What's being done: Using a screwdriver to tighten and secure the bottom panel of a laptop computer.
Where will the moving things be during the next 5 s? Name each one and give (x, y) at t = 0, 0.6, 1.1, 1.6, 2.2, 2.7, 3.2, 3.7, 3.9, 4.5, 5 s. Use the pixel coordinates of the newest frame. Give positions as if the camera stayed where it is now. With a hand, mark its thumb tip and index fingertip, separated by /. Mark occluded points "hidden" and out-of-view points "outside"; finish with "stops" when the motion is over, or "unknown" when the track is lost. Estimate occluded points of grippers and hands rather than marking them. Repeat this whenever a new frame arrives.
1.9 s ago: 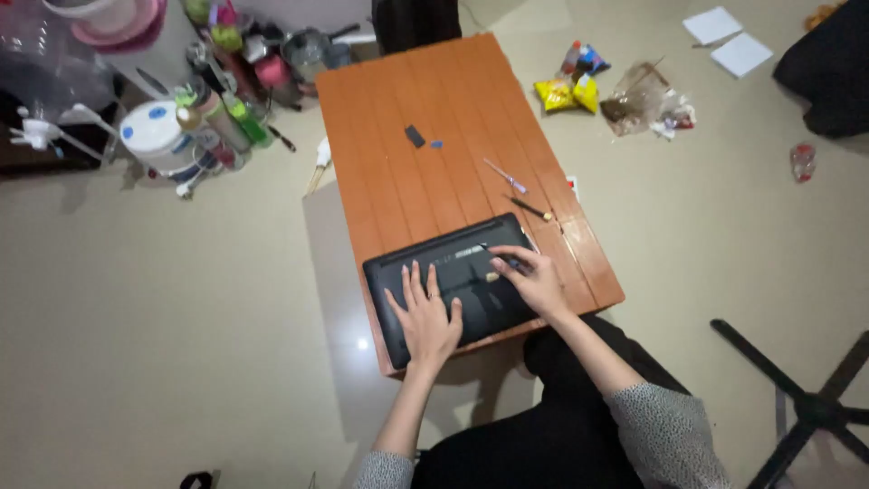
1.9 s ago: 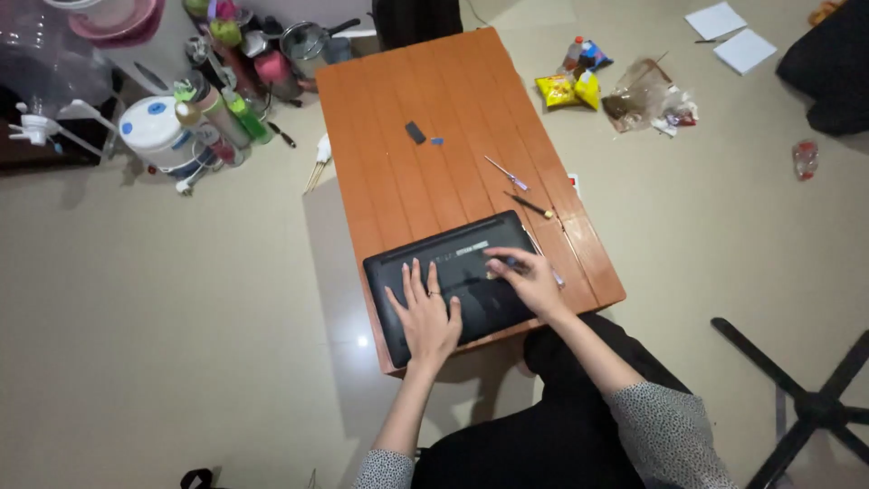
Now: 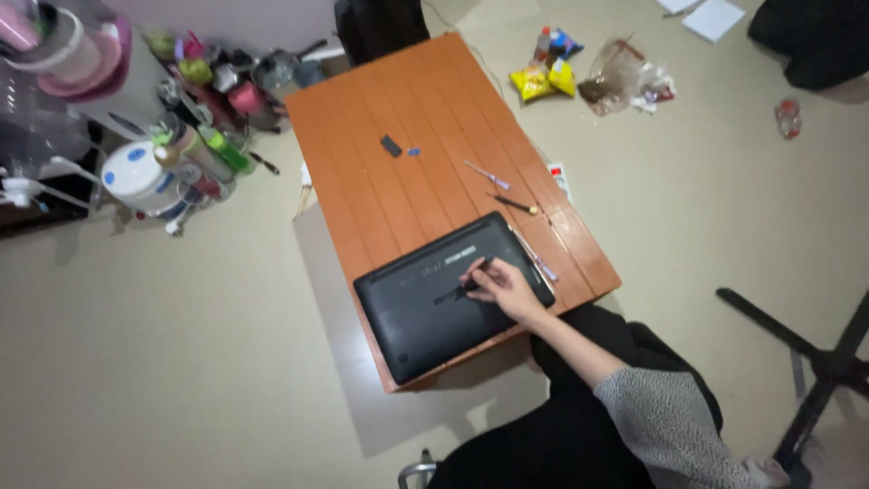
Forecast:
black precision screwdriver with blue cap: (474, 277) (477, 276) (474, 280) (458, 293) (445, 296) (460, 293) (465, 298) (448, 295) (450, 296) (459, 289) (461, 297)
right hand: (475, 274)/(470, 273) (476, 275)/(473, 269) (472, 277)/(469, 272) (458, 298)/(459, 297) (450, 297)/(449, 298) (450, 302)/(459, 288) (443, 296)/(468, 304) (458, 301)/(452, 289) (454, 304)/(450, 293) (461, 298)/(458, 288) (456, 302)/(464, 297)

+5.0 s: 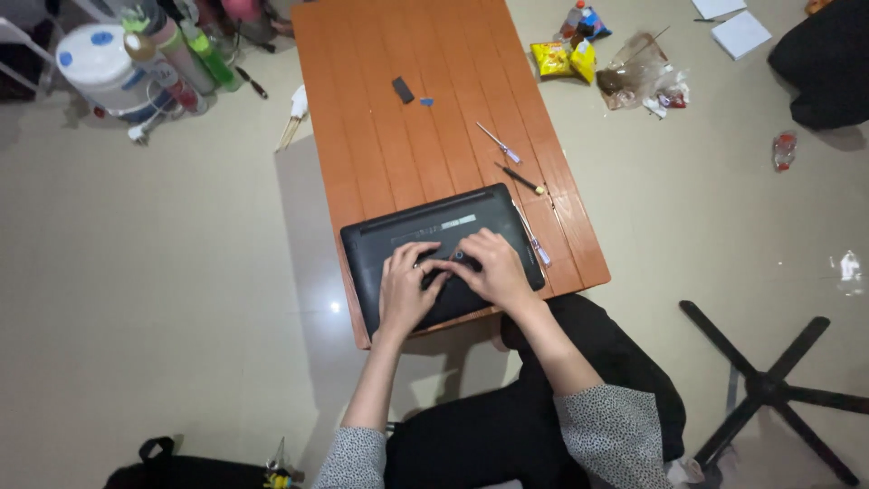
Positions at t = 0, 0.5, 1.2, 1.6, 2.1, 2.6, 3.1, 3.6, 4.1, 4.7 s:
black precision screwdriver with blue cap: (454, 259) (443, 266) (490, 230) (466, 245) (463, 252) (448, 250) (444, 253) (455, 256) (448, 249) (442, 253)
left hand: (445, 276)/(447, 269) (439, 273)/(442, 263) (426, 254)/(420, 226) (428, 255)/(423, 225) (429, 257)/(428, 232) (446, 268)/(445, 263) (447, 269)/(442, 261) (446, 271)/(444, 268) (448, 265)/(447, 262) (444, 263)/(442, 255)
right hand: (448, 264)/(457, 260) (443, 272)/(447, 265) (484, 233)/(481, 231) (464, 248)/(461, 253) (460, 256)/(457, 259) (446, 260)/(452, 254) (448, 263)/(447, 252) (442, 260)/(459, 256) (454, 258)/(452, 254) (444, 262)/(446, 250)

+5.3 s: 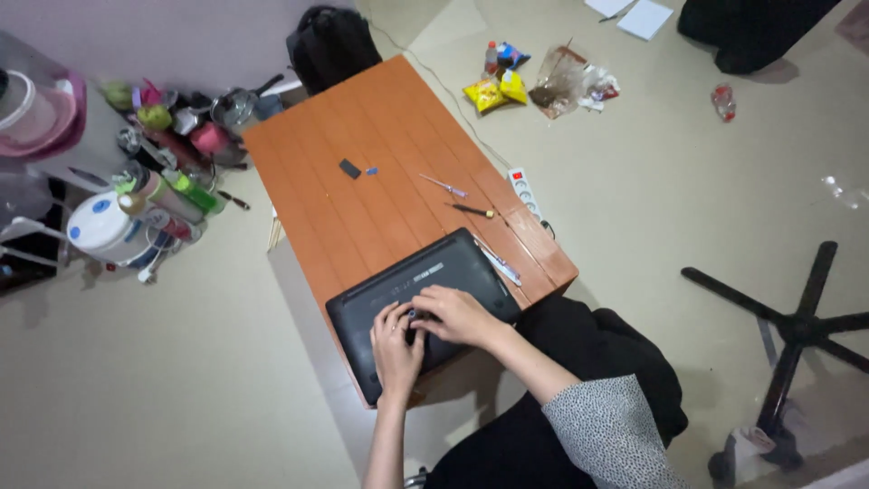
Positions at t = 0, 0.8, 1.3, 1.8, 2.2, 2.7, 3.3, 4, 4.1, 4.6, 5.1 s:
black precision screwdriver with blue cap: (411, 318) (416, 309) (422, 311) (419, 306) (425, 308) (434, 303) (558, 218) (524, 256) stops
left hand: (424, 327)/(418, 320) (427, 324)/(423, 317) (429, 323)/(425, 320) (426, 324)/(424, 319) (424, 330)/(422, 319) (394, 330)/(393, 307) (360, 329)/(358, 302) (383, 325)/(374, 301) stops
right hand: (418, 324)/(420, 312) (424, 319)/(420, 303) (433, 318)/(430, 309) (428, 320)/(431, 308) (429, 319)/(436, 311) (426, 314)/(440, 312) (534, 224)/(534, 217) (518, 233)/(511, 222) (509, 225)/(507, 216) (494, 212)/(496, 209) (497, 214)/(500, 211)

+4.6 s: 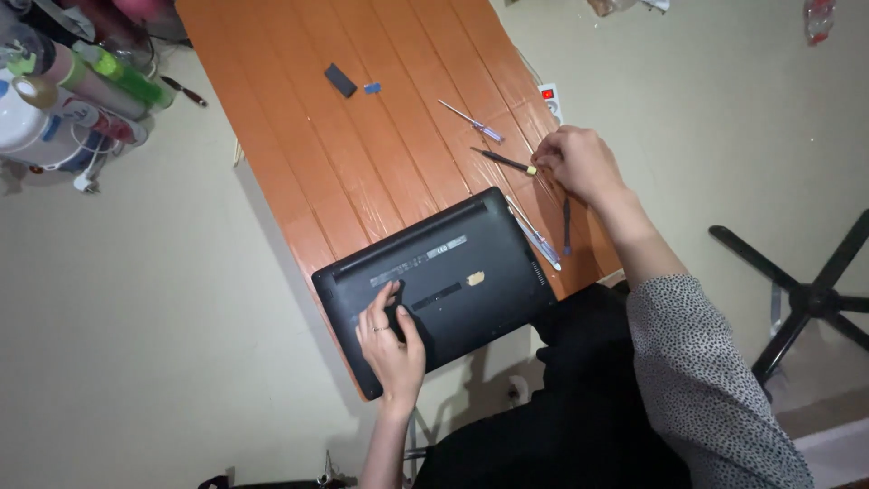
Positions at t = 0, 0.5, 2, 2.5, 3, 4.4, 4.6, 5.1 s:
black laptop: (433, 291) (433, 291) (436, 310) (425, 295) (421, 296) stops
left hand: (400, 309)/(392, 283) (403, 308)/(393, 282) (414, 319)/(409, 284) (404, 301)/(413, 267) (399, 301)/(408, 268) (402, 312)/(405, 275) (402, 309)/(409, 274) (399, 303)/(409, 270)
right hand: (540, 163)/(542, 159) (543, 166)/(546, 162) (544, 173)/(540, 166) (534, 231)/(526, 223) (521, 234)/(521, 234) (533, 277)/(519, 249) (533, 266)/(526, 231) (542, 253)/(528, 224)

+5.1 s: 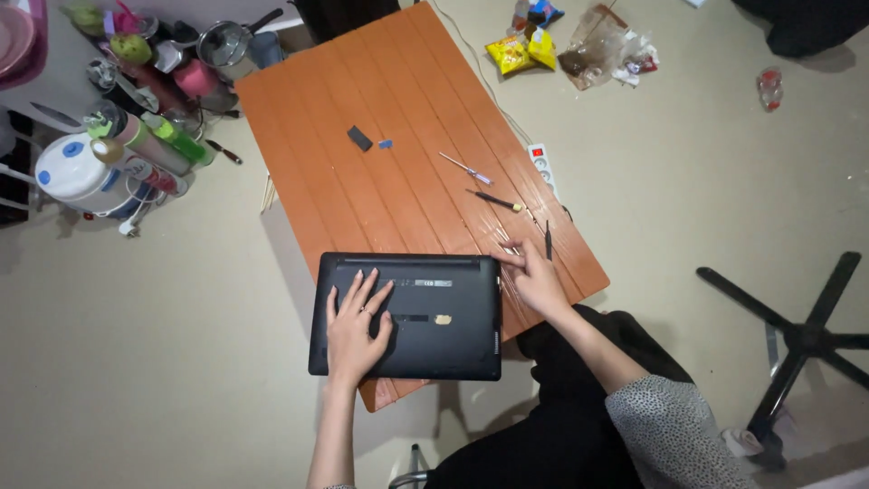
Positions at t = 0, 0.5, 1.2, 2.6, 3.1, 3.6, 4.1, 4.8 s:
right hand: (516, 272)/(501, 245) (516, 280)/(499, 245) (524, 271)/(507, 235) (511, 285)/(490, 248) (497, 267)/(488, 247) (494, 267)/(492, 266) (504, 256)/(504, 253) (483, 253)/(483, 249)

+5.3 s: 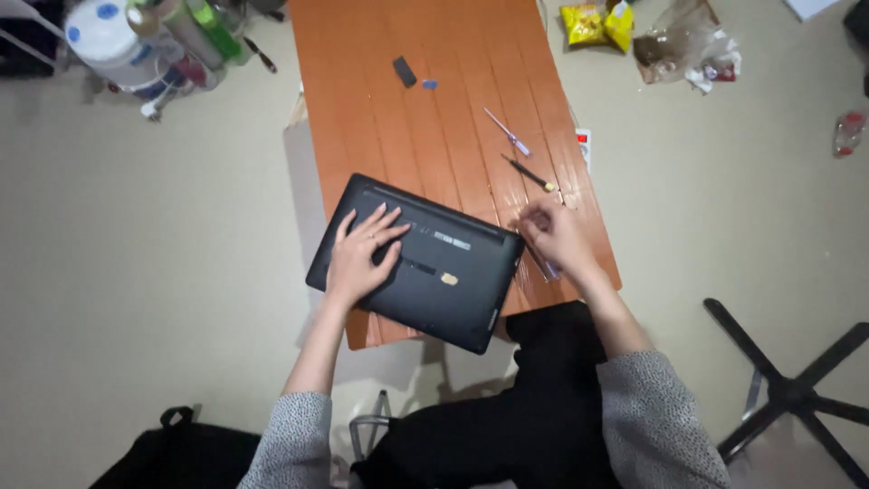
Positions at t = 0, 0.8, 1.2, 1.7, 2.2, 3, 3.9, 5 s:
black precision screwdriver with blue cap: (572, 223) (572, 223) (572, 223) (572, 223) (572, 223) (572, 223) hidden (547, 211)
left hand: (397, 243)/(408, 229) (397, 241)/(408, 226) (394, 243)/(406, 227) (381, 238)/(398, 225) (380, 237)/(397, 224) (382, 234)/(400, 222) (379, 234)/(402, 218) (427, 212)/(437, 192)
right hand: (523, 226)/(520, 218) (519, 240)/(517, 230) (518, 239)/(518, 230) (520, 241)/(509, 227) (526, 267)/(512, 234) (534, 246)/(541, 215) (559, 235)/(551, 211) (538, 212)/(546, 213)

